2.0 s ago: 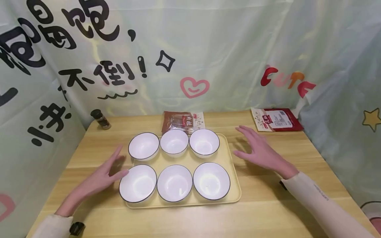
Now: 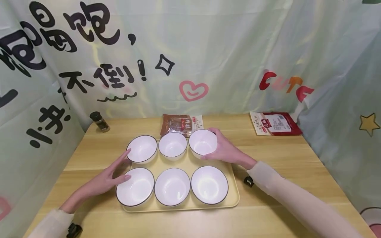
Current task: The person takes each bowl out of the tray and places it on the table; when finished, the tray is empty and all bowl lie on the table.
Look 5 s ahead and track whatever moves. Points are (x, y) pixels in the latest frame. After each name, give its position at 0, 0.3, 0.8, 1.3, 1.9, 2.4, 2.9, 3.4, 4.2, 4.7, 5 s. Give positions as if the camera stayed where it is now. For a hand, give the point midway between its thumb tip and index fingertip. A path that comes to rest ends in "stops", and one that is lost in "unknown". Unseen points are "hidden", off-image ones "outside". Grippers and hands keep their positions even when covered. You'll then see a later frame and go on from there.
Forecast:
white bowl with black rim: (203, 143) (205, 143) (220, 137) (235, 133) (241, 135) (238, 138) (239, 138) stops
right hand: (208, 142) (211, 142) (225, 136) (240, 132) (247, 134) (244, 138) (245, 138) (249, 132) (239, 135) (221, 159) (214, 171)

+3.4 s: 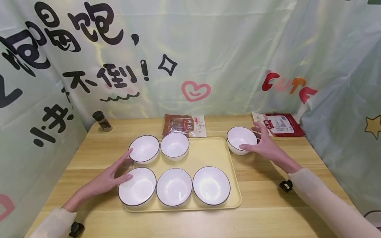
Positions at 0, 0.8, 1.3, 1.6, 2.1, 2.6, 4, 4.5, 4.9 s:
white bowl with black rim: (211, 186) (211, 186) (211, 186) (211, 186) (210, 186) (210, 186) (219, 161) (229, 148) (240, 138)
right hand: (252, 133) (241, 136) (223, 160) (216, 171) (213, 186) (213, 188) (223, 161) (233, 148) (245, 137)

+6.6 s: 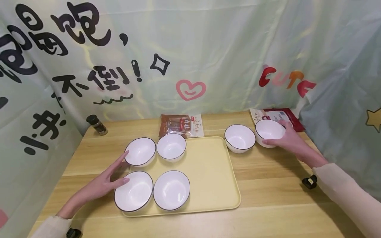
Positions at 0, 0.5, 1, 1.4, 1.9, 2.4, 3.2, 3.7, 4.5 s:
right hand: (276, 130) (276, 133) (275, 134) (277, 133) (280, 125) (274, 117) (244, 113) (223, 117) (189, 131)

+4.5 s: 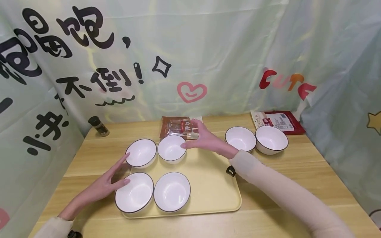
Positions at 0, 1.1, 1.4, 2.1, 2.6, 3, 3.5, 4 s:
white bowl with black rim: (172, 149) (171, 149) (171, 150) (175, 147) (186, 142) (195, 138) (208, 131) (223, 128)
right hand: (189, 133) (174, 148) (174, 149) (179, 147) (190, 141) (199, 137) (212, 130) (228, 126)

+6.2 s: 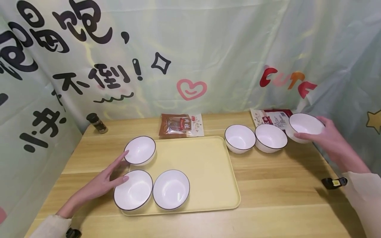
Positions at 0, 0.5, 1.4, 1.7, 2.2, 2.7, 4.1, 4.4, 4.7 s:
white bowl with black rim: (305, 127) (304, 134) (301, 137) (300, 140) stops
right hand: (315, 124) (314, 132) (310, 135) (313, 131) (312, 117) (288, 112) (197, 149) (182, 167) (175, 180)

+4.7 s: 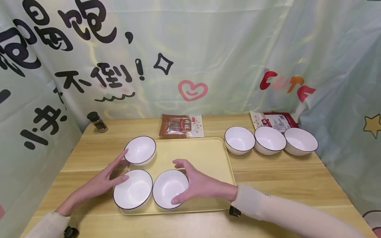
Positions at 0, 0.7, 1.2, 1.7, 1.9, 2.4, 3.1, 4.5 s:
white bowl with black rim: (171, 189) (170, 190) (170, 189) (173, 185) (176, 180) (187, 171) (213, 163) (247, 169)
right hand: (175, 180) (174, 191) (173, 193) (177, 187) (181, 182) (192, 172) (218, 164) (253, 170)

